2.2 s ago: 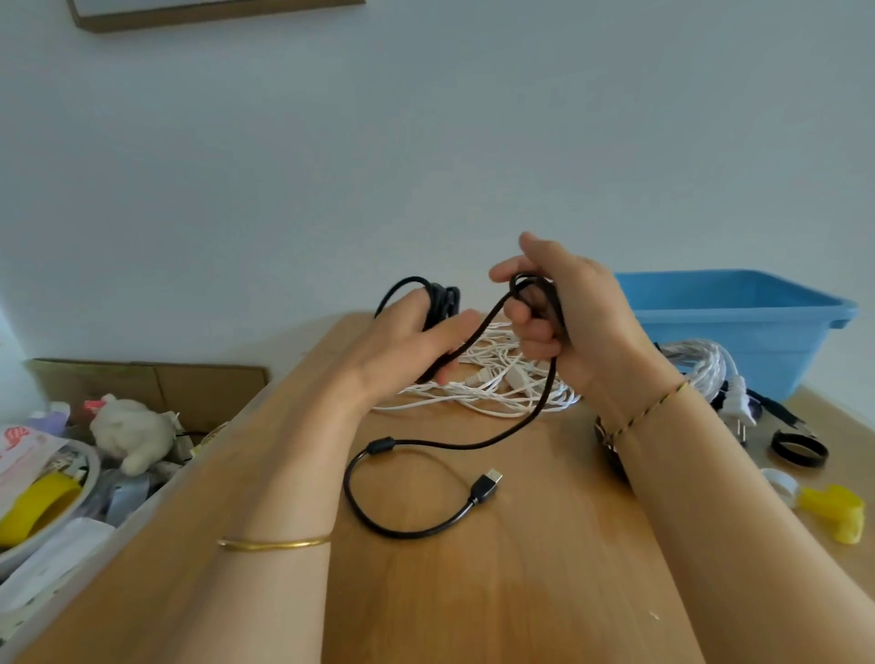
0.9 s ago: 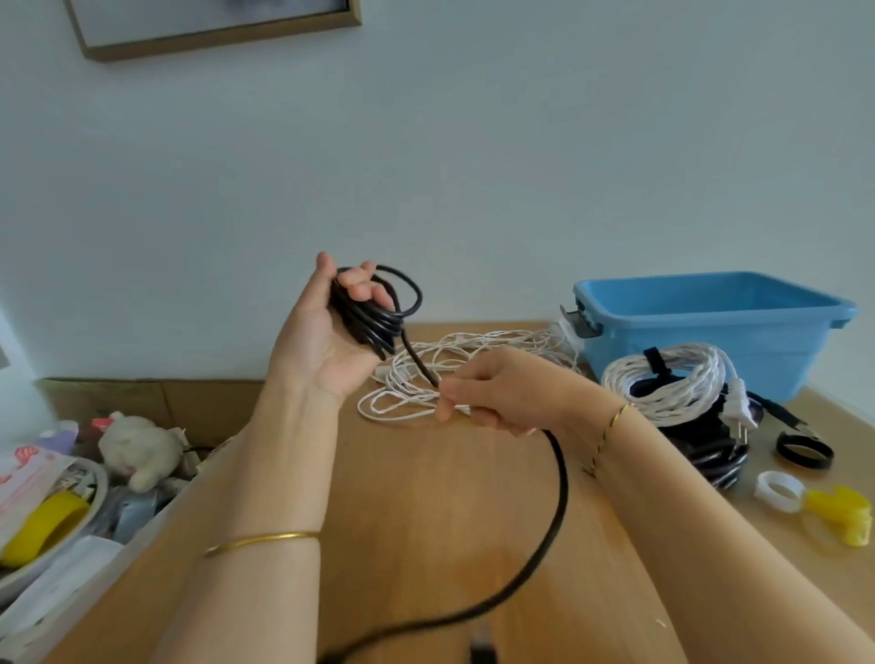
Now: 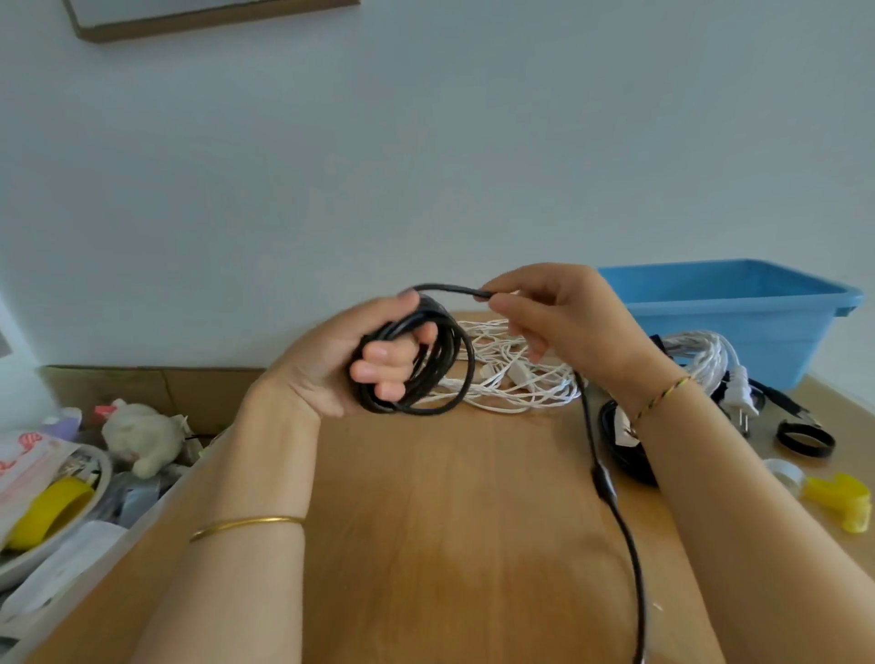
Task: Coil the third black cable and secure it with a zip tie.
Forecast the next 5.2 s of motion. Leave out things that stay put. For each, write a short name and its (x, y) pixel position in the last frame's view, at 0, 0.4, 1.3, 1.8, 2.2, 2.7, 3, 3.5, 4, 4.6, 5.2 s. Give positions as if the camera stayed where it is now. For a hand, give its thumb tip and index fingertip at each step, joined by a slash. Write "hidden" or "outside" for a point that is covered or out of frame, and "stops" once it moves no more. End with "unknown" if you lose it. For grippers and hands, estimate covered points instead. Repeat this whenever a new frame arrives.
black USB cable: (417, 356) (381, 299) (451, 321) (420, 302) (473, 295) (473, 340) (485, 322) (516, 319) (584, 391) (716, 432) (786, 457)
left hand: (441, 305)/(439, 339) (348, 228)/(382, 247) (422, 235)/(467, 303) (379, 225)/(420, 273) (471, 280)/(460, 300) (473, 310)/(467, 295) (472, 287)/(463, 273) (512, 296)/(524, 307) (609, 299)/(588, 325) (723, 341)/(734, 365) (764, 372)/(766, 394)
right hand: (492, 296)/(477, 292) (432, 387)/(422, 396) (510, 274)/(495, 272) (434, 292)/(448, 327) (489, 289)/(497, 292) (478, 322)/(478, 322) (487, 315)/(485, 307) (521, 276)/(500, 260) (601, 327)/(584, 315) (772, 356)/(748, 374) outside

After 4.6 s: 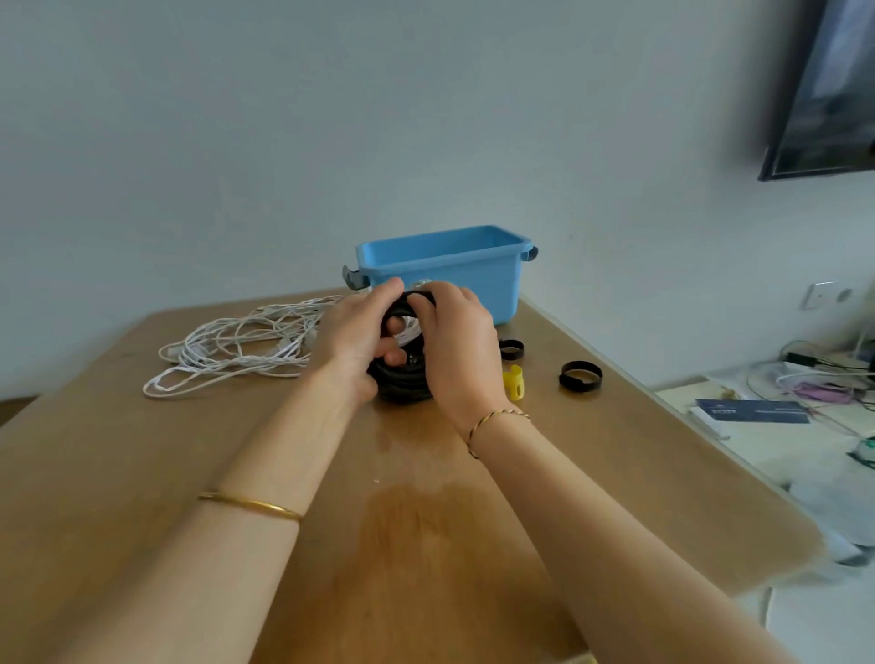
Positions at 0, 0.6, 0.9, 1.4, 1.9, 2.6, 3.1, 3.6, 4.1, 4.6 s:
black USB cable: (402, 348) (448, 356) (423, 342) (245, 347) (245, 337) (242, 331) (250, 323) (248, 326) (247, 327) (230, 330)
black strap tie: (581, 375) (555, 317) (541, 284) (331, 322) (329, 351) (336, 338) (308, 346) (305, 333) (301, 320) (298, 307)
left hand: (401, 281)/(405, 297) (432, 300)/(426, 314) (404, 281)/(396, 296) (247, 275)/(232, 294) (243, 276)/(246, 289) (238, 268)/(230, 289) (227, 255)/(247, 274) (224, 252)/(262, 271) (249, 302)/(262, 274) (246, 303)/(250, 286)
right hand: (420, 286)/(421, 303) (579, 380)/(570, 372) (551, 290)/(543, 301) (274, 300)/(290, 312) (264, 332)/(271, 341) (260, 313)/(263, 310) (268, 300)/(246, 297) (264, 279)/(235, 293) (260, 282)/(231, 288) (285, 284)/(258, 287)

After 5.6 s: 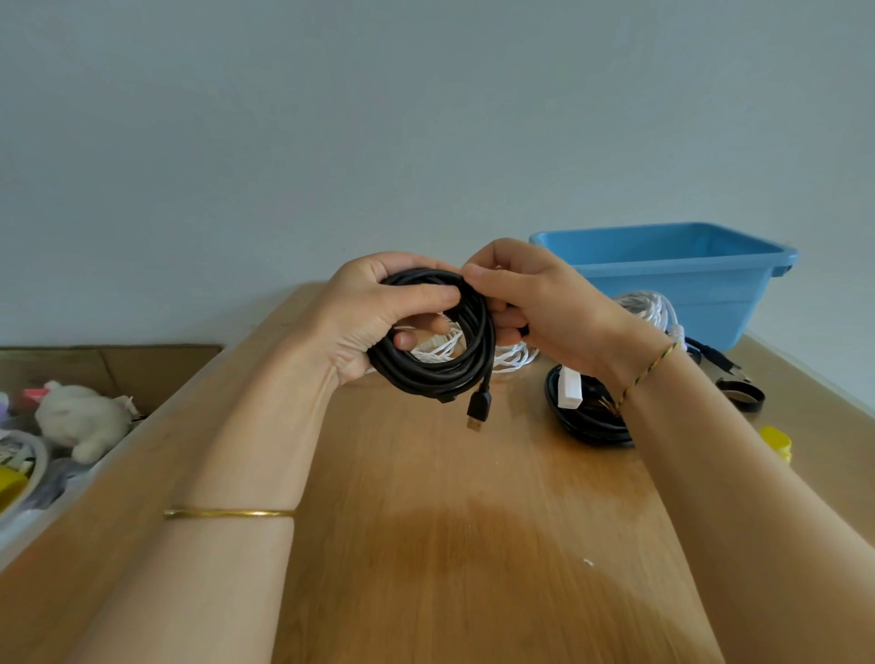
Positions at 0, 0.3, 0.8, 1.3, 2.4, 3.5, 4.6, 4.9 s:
black USB cable: (432, 335) (439, 333) (432, 334) (428, 342) (436, 332) (439, 357) (435, 375) (436, 367)
left hand: (455, 299)/(457, 280) (462, 269)/(458, 274) (449, 272)/(452, 275) (443, 275)/(447, 278) (449, 270)/(449, 268) (463, 291)/(460, 291) (457, 306)/(447, 316) (447, 293)/(446, 307)
right hand: (459, 269)/(469, 286) (464, 264)/(468, 283) (489, 275)/(476, 262) (432, 293)/(449, 286) (483, 261)/(485, 264) (477, 280)/(482, 281) (482, 279)/(502, 276) (464, 282)/(483, 275)

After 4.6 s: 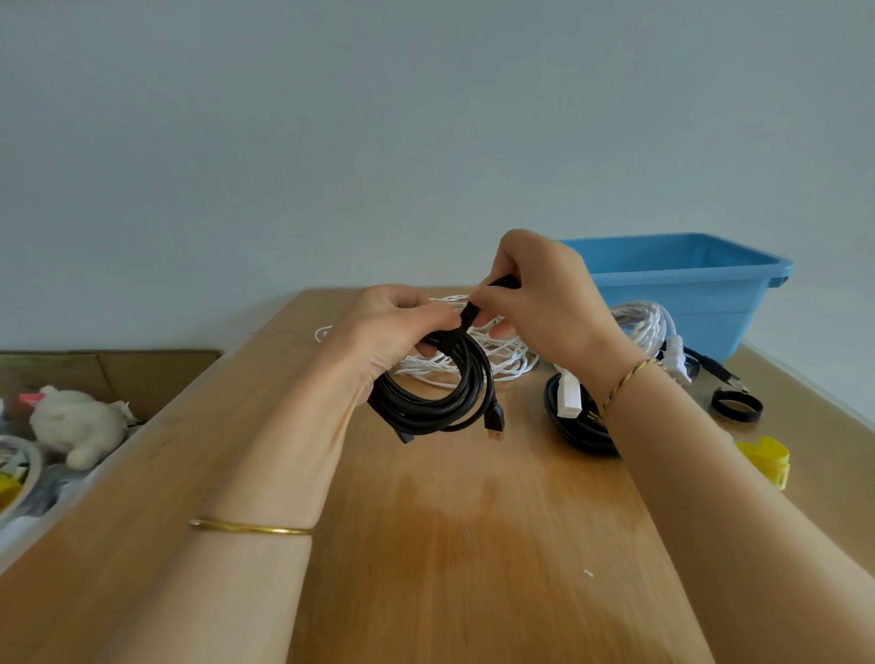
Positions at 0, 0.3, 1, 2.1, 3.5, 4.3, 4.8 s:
black USB cable: (435, 383) (436, 376) (439, 364) (443, 363) (433, 352) (449, 361) (438, 358)
black strap tie: (473, 311) (463, 308) (455, 302) (448, 329) (449, 307) (471, 320) (458, 308)
left hand: (457, 315)/(447, 325) (448, 302)/(446, 315) (440, 280)/(434, 317) (451, 278)/(454, 293) (443, 276)/(445, 290) (468, 298)/(472, 301) (453, 288)/(445, 291)
right hand: (482, 288)/(502, 286) (464, 291)/(483, 284) (425, 316)/(452, 310) (442, 315)/(451, 298) (467, 295)/(449, 298) (455, 324)/(438, 330) (464, 281)/(459, 297)

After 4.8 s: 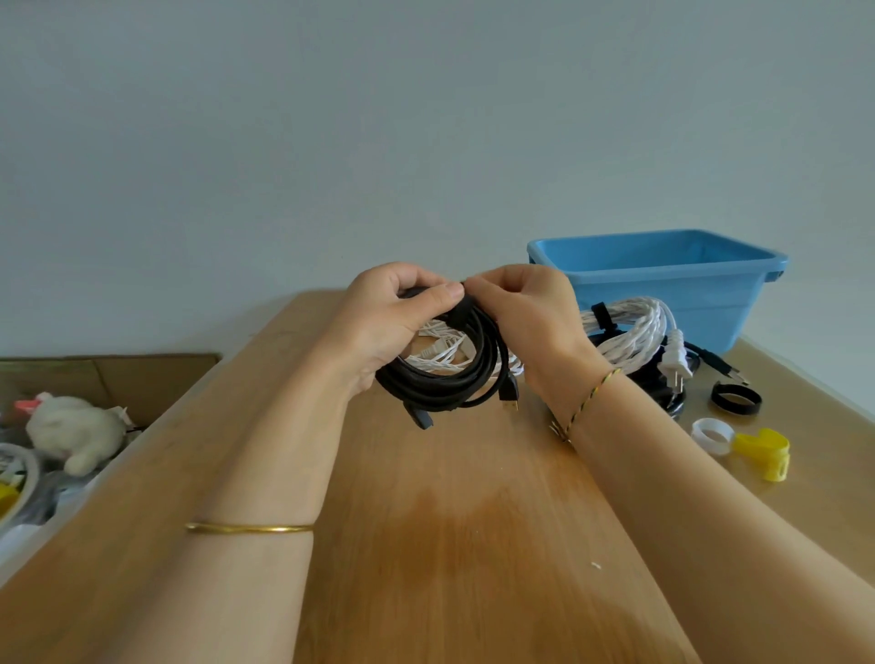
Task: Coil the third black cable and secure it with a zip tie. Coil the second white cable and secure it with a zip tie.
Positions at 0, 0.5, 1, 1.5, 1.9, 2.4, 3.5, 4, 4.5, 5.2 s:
black USB cable: (442, 356) (432, 348) (436, 359) (495, 351) (529, 446) (506, 481) (480, 472) stops
black strap tie: (462, 305) (449, 299) (443, 314) (477, 295) (498, 372) hidden hidden hidden hidden hidden
white twisted power cable: (440, 348) (440, 348) (440, 348) (440, 348) (440, 348) (440, 348) (412, 334) (353, 207) (367, 237) (227, 421)
left hand: (457, 286)/(449, 289) (441, 272)/(443, 290) (440, 275)/(434, 301) (468, 265)/(462, 288) (491, 355)/(500, 375) (463, 425)/(461, 411) (402, 332)/(399, 340) (298, 201)/(299, 209) (225, 165)/(242, 181) (292, 311)/(317, 315)
right hand: (467, 279)/(462, 295) (462, 275)/(450, 287) (449, 300)/(453, 300) (479, 285)/(478, 274) (517, 366)/(500, 365) (512, 402)/(498, 391) (475, 338)/(458, 315) (447, 327)/(480, 268) (437, 327)/(453, 296) (449, 333)/(442, 307)

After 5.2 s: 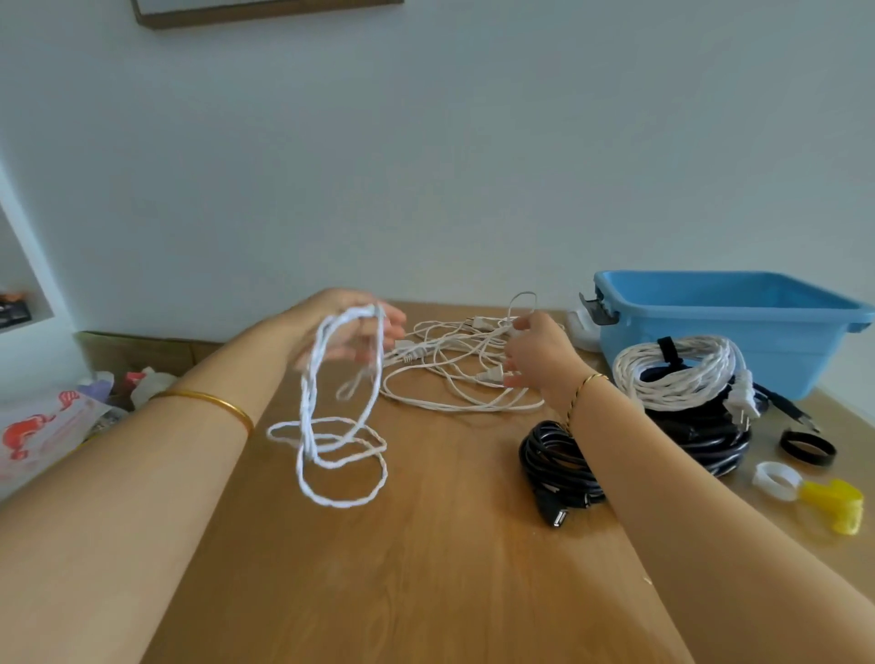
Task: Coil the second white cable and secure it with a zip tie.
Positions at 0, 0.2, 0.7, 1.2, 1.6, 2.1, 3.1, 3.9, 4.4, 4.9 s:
white twisted power cable: (335, 404) (343, 427) (349, 441) (381, 486) (433, 506) (403, 414) (371, 474) (366, 476) (356, 477) (361, 471)
left hand: (381, 318)/(401, 324) (431, 386)/(440, 370) (436, 410)/(462, 392) (428, 407)/(475, 390) (421, 240)/(431, 266) (328, 160)/(336, 130) (399, 279)/(400, 304) (312, 264)/(301, 254) (317, 257)/(322, 279) (353, 276)/(361, 294)
right hand: (515, 352)/(509, 326) (467, 352)/(464, 364) (474, 380)/(472, 383) (467, 342)/(457, 345) (408, 387)/(383, 382) (486, 355)/(479, 346) (489, 265)/(441, 272) (430, 384)/(406, 342) (416, 380)/(376, 350) (440, 303)/(419, 312)

